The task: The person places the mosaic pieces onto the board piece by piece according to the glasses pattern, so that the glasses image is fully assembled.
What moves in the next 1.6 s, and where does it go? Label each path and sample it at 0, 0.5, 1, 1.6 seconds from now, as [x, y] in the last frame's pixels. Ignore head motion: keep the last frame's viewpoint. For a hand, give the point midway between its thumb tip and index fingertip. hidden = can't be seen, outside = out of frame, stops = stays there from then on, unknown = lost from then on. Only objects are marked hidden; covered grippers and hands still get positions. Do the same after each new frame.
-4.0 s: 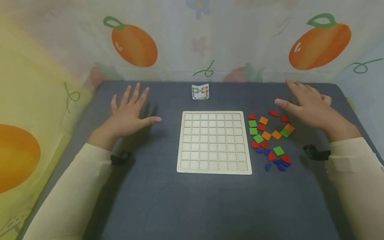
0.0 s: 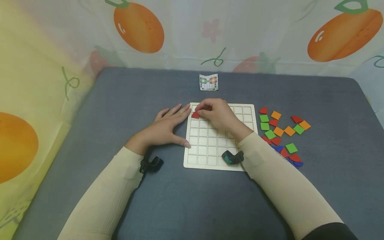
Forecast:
right hand: [194, 112] [193, 113] [192, 108] [214, 99]

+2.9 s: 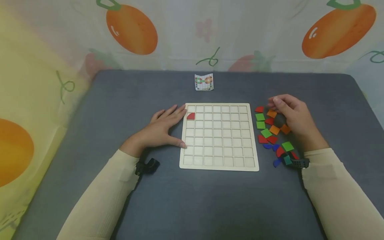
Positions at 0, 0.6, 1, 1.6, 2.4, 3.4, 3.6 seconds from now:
orange square tile: [272, 114] [272, 114] [271, 113] [272, 112] [259, 106] [217, 109] [210, 108]
right hand: [265, 101] [256, 115] [261, 113] [264, 112] [256, 107] [216, 111] [209, 110]

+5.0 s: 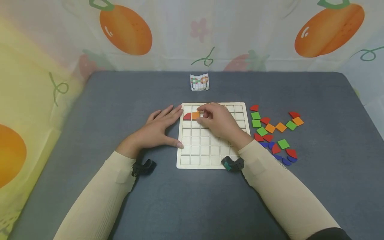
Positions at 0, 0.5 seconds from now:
right hand: [193, 115] [198, 107]

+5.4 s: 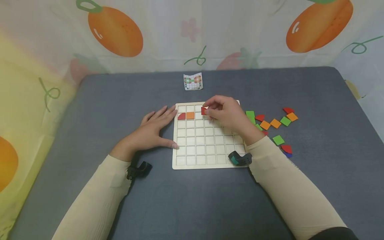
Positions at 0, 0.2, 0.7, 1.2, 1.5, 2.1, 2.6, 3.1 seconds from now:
right hand: [201, 110] [199, 112] [197, 114] [196, 114] [197, 114] [195, 114] [197, 106] [215, 91]

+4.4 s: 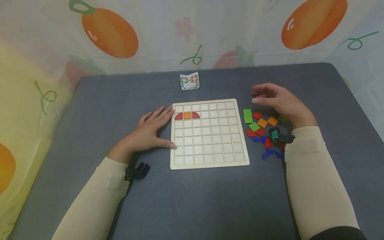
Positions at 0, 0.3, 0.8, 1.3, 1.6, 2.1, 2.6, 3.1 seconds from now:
green square tile: [247, 113] [247, 113] [246, 112] [246, 111] [244, 109] [238, 103] [230, 97] [217, 98]
right hand: [248, 95] [244, 103] [240, 110] [239, 113] [237, 110] [233, 101] [227, 96] [216, 97]

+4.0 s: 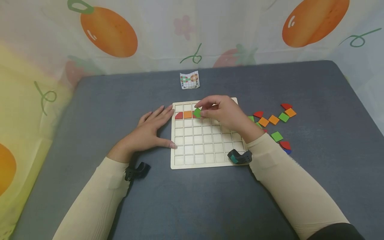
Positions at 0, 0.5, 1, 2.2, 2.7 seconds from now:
green square tile: [197, 113] [185, 118] [180, 122] stops
right hand: [195, 112] [183, 117] [177, 121] [175, 122] [179, 113]

